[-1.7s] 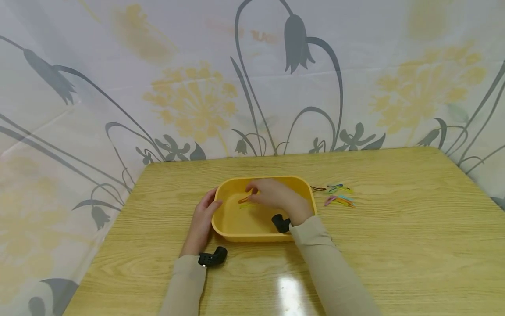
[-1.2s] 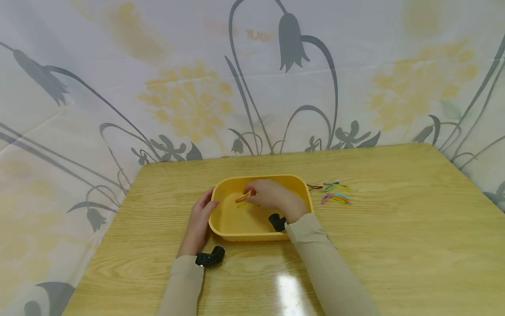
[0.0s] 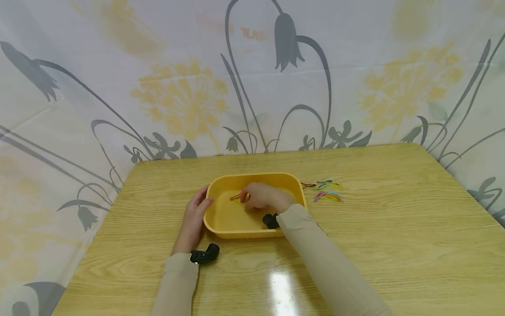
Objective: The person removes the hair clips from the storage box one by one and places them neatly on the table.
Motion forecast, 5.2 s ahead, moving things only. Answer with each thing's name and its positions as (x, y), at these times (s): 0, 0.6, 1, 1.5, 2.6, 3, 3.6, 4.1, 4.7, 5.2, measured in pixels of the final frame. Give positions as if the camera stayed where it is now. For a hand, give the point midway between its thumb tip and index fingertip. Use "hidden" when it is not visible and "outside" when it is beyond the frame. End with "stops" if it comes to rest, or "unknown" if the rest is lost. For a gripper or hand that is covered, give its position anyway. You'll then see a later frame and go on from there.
yellow hair clip: (238, 204) (238, 204) hidden hidden (245, 209) (250, 204) (254, 206) (253, 196) stops
right hand: (246, 204) (247, 206) (243, 207) (246, 206) (253, 205) (261, 200) (258, 202) (258, 194) stops

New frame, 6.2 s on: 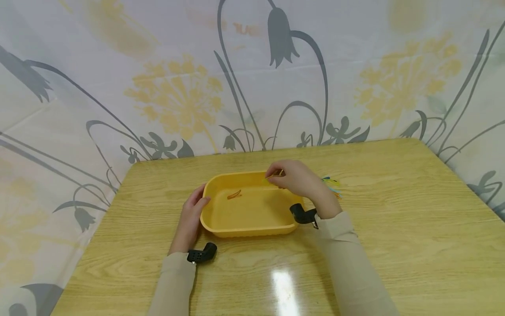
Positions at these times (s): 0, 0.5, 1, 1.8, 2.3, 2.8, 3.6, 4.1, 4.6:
yellow hair clip: (266, 180) (278, 176) (287, 174) (297, 175) (302, 181) (305, 187) stops
right hand: (269, 179) (280, 172) (289, 172) (300, 173) (304, 179) (307, 184) (308, 187) stops

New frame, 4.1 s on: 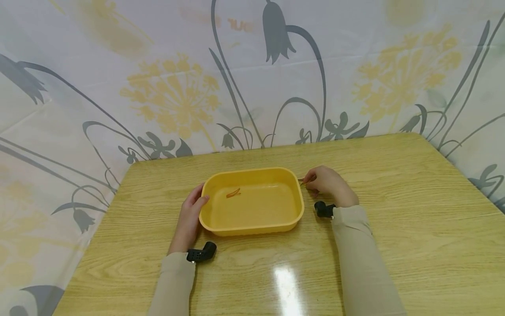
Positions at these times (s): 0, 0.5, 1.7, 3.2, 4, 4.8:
right hand: (308, 185) (310, 183) (295, 165) (253, 172) (236, 177) (231, 183)

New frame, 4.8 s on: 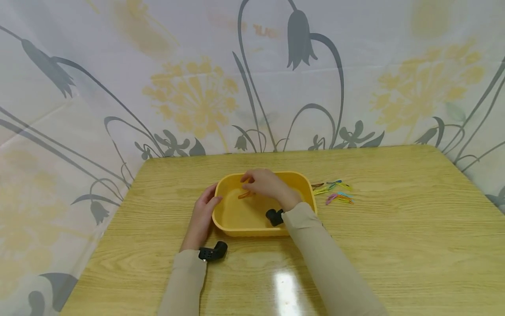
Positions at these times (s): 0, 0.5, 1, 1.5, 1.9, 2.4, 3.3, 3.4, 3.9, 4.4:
orange hair clip: (245, 195) (244, 195) (246, 200) (248, 200) (246, 200) (245, 203) (258, 198) (260, 197) (272, 195) (283, 191)
right hand: (244, 185) (246, 193) (252, 200) (256, 201) (252, 200) (249, 202) (262, 201) (265, 201) (276, 198) (287, 193)

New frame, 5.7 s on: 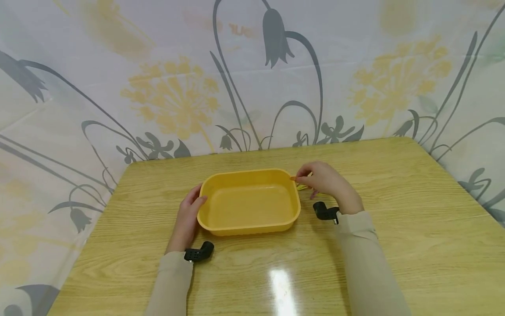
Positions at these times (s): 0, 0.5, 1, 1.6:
orange hair clip: (295, 178) (300, 183) (303, 190) (303, 192)
right hand: (298, 180) (304, 184) (306, 191) (307, 193)

